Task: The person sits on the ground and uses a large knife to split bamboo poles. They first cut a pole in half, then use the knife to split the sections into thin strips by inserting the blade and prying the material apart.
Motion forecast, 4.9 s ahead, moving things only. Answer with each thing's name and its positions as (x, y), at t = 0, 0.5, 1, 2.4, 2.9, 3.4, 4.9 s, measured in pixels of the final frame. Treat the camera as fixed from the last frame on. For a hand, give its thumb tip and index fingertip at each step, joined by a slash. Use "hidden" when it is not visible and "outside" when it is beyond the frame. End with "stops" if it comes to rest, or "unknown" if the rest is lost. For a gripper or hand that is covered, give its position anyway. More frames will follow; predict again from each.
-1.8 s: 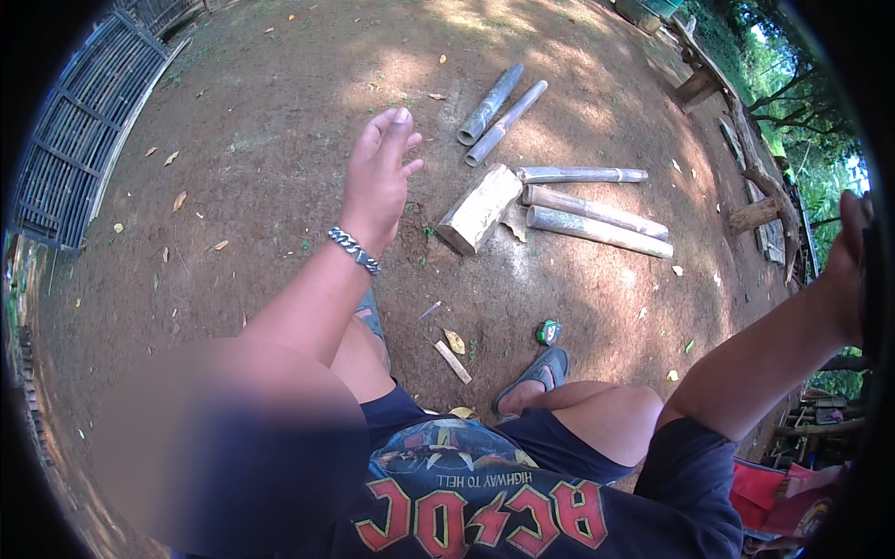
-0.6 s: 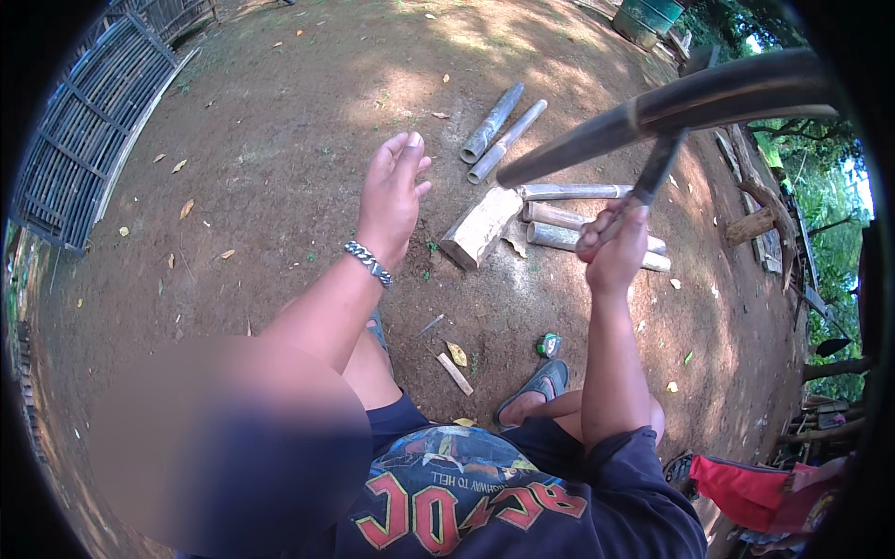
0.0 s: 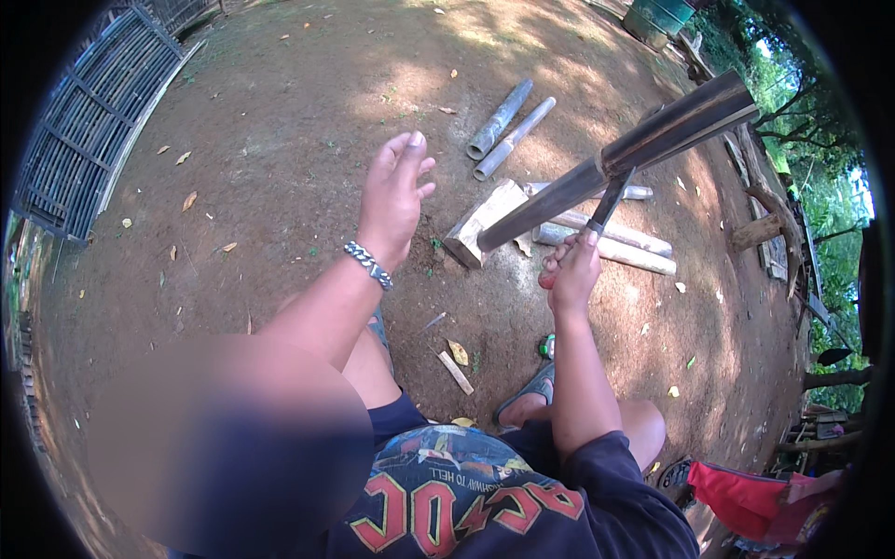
large knife: (608, 203) (629, 181) (538, 222) (612, 237) (618, 236) (570, 236) (512, 311)
bamboo pole section: (615, 158) (645, 135) (630, 124) (691, 165) (722, 156) (525, 85) (292, 164)
left hand: (416, 133)/(409, 134) (515, 100)/(493, 75) (719, 182)/(676, 76) (751, 198)/(732, 141) (755, 205)/(745, 149) outside (208, 77)/(221, 75)
right hand: (597, 231)/(572, 239) (623, 225)/(589, 226) (532, 252)/(519, 261) (602, 288)/(604, 286) (622, 287)/(624, 284) (568, 292)/(572, 291) (457, 237)/(505, 234)

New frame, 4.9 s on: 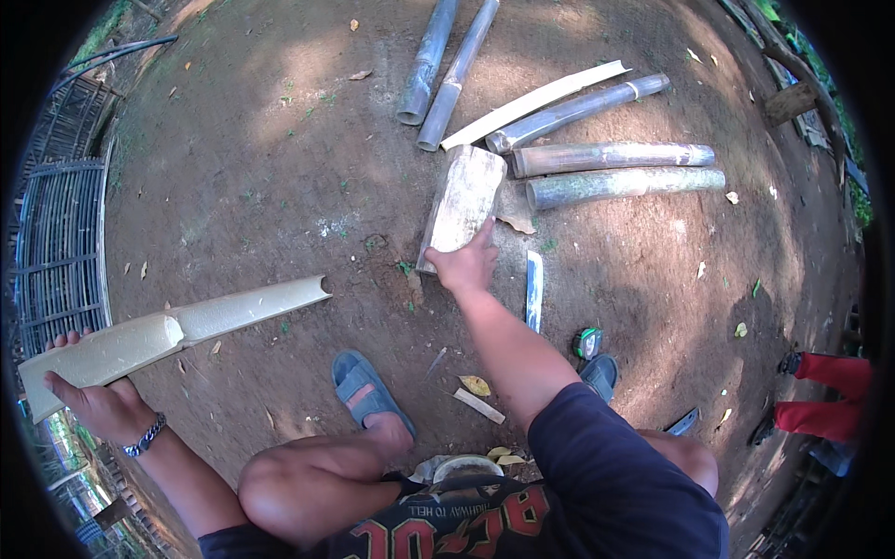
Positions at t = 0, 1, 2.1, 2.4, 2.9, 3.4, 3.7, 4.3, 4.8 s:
large knife: (534, 293) (534, 293) (534, 293) (534, 293) (534, 293) (532, 306) (533, 300) (559, 295) (559, 358)
bamboo pole section: (175, 331) hidden (173, 319) (151, 355) (200, 376) (183, 386) (192, 360) (195, 457) (258, 553)
split bamboo half: (534, 101) (536, 101) (684, 241) (714, 285) (638, 324) (670, 334) stops
right hand: (431, 254)/(496, 221) (493, 138)/(488, 130) unknown

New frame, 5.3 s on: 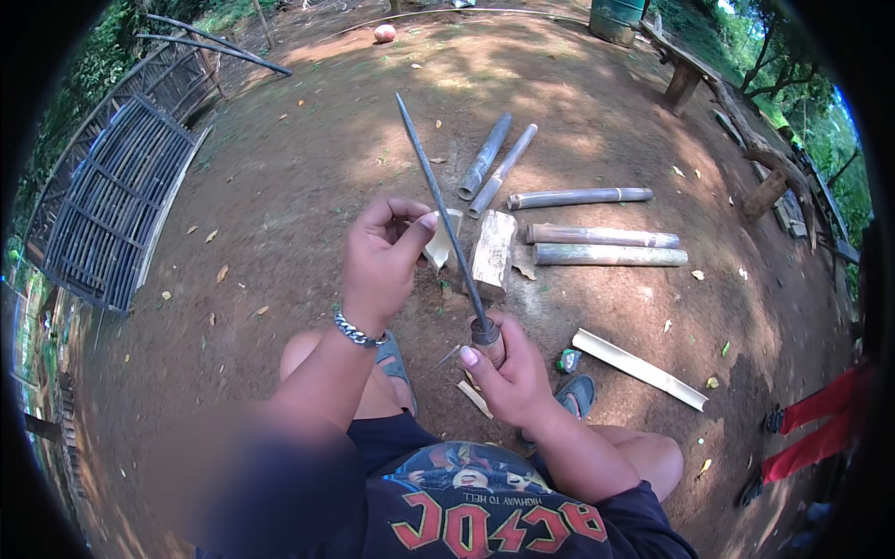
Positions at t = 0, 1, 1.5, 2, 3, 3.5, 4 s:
large knife: (447, 231) (414, 257) (412, 254) (413, 251) (423, 235) (469, 223) (453, 239)
bamboo pole section: (442, 240) (442, 273) (445, 272) (448, 266) (440, 262) (468, 236) (450, 244)
left hand: (430, 217)/(426, 215) (417, 267)/(418, 262) (418, 270)/(417, 264) (418, 265)/(416, 259) (333, 183)/(337, 136) (549, 145)/(578, 41) (524, 152)/(539, 88)
right hand: (463, 353)/(477, 328) (452, 372)/(470, 340) (454, 372)/(470, 344) (459, 364)/(473, 340) (466, 346)/(477, 325) (479, 314)/(488, 305) (480, 317)/(491, 310)

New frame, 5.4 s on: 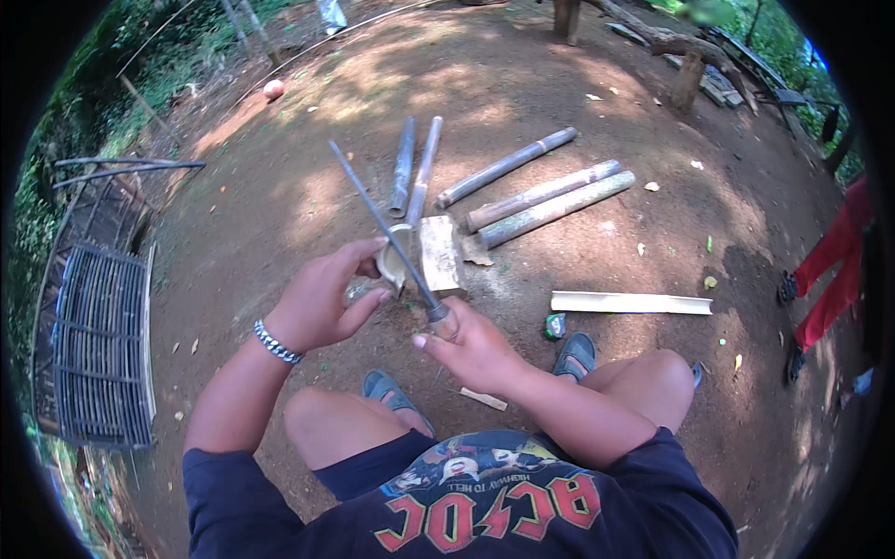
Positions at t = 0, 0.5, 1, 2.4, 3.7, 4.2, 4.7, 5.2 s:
large knife: (390, 238) (364, 258) (388, 272) (364, 289) (359, 277) (383, 304) (416, 295) (424, 313)
bamboo pole section: (396, 260) (381, 268) (387, 277) (348, 282) (331, 260) (323, 282) (330, 226) (307, 243)
thin bamboo strip: hidden hidden hidden hidden hidden hidden (403, 191) (426, 220)
left hand: (377, 293)/(378, 252) (346, 291)/(345, 280) (374, 313)/(372, 297) (337, 306)/(331, 293) (310, 277)/(303, 264) (297, 292)/(288, 279) (289, 223)/(279, 211) (250, 231)/(241, 221)
right hand: (415, 342)/(433, 323) (411, 350)/(421, 314) (435, 344)/(444, 334) (411, 348)/(411, 339) (393, 327)/(398, 307) (412, 342)/(415, 334) (442, 320)/(444, 315) (447, 353)/(454, 347)

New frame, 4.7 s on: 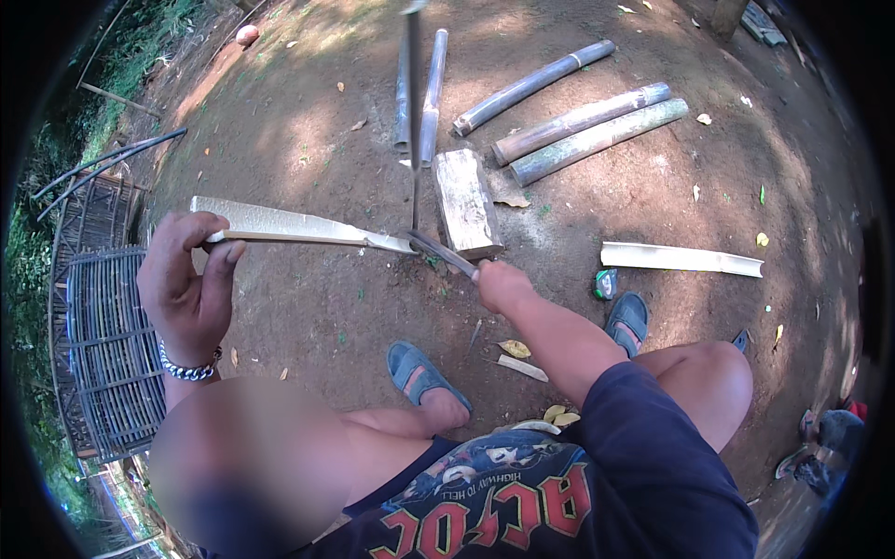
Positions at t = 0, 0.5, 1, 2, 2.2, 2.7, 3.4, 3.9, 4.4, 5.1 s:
large knife: (445, 254) (455, 273) (390, 248) (297, 324) (296, 326) (305, 311) (307, 313) (343, 364) (347, 358) (424, 331)
bamboo pole section: (301, 228) (277, 248) (272, 315) (329, 364) (328, 361) (331, 359) (334, 327) (384, 346) (388, 336) (432, 337)
thin bamboo strip: (415, 119) (448, 151) stops
left hand: (233, 243)/(211, 229) (189, 258)/(174, 247) (219, 300)/(195, 284) (305, 362)/(281, 366) (304, 361)/(281, 369) (311, 365)/(286, 366) unknown
right hand: (478, 286)/(480, 278) (485, 323)/(493, 313) (435, 353)/(446, 328) (407, 460)/(412, 406) (406, 462)/(411, 407) (419, 442)/(422, 402) (421, 443)/(423, 398) (438, 440)/(447, 412) (437, 445)/(442, 415) (490, 418)/(494, 388)

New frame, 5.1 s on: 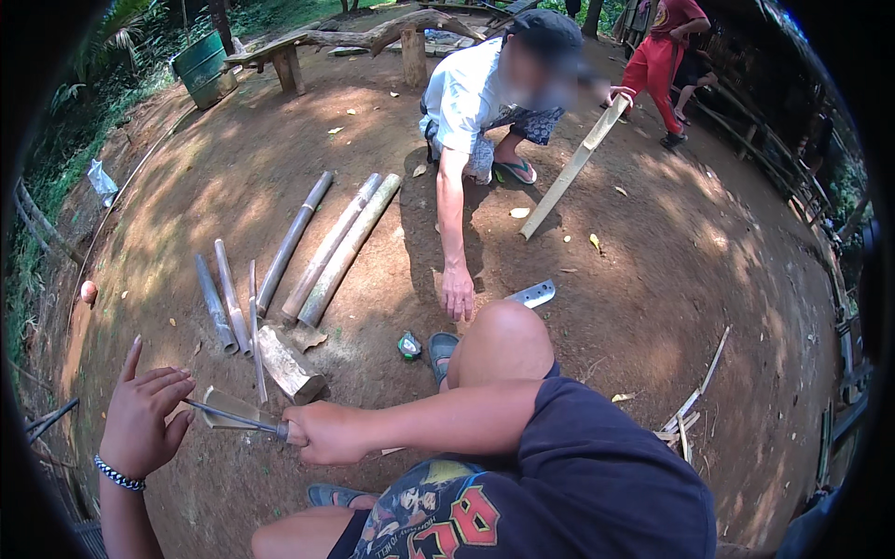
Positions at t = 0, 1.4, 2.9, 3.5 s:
large knife: (238, 418) (245, 396) (236, 412) (235, 393)
bamboo pole section: (231, 411) (211, 400) (188, 411) (166, 391)
left hand: (186, 411)/(188, 391) (180, 404)/(179, 391) (155, 396)/(154, 413) (136, 356)/(134, 376)
right hand: (310, 454)/(302, 437) (289, 413)/(284, 396) (272, 435)/(270, 420) (270, 403)/(270, 394)

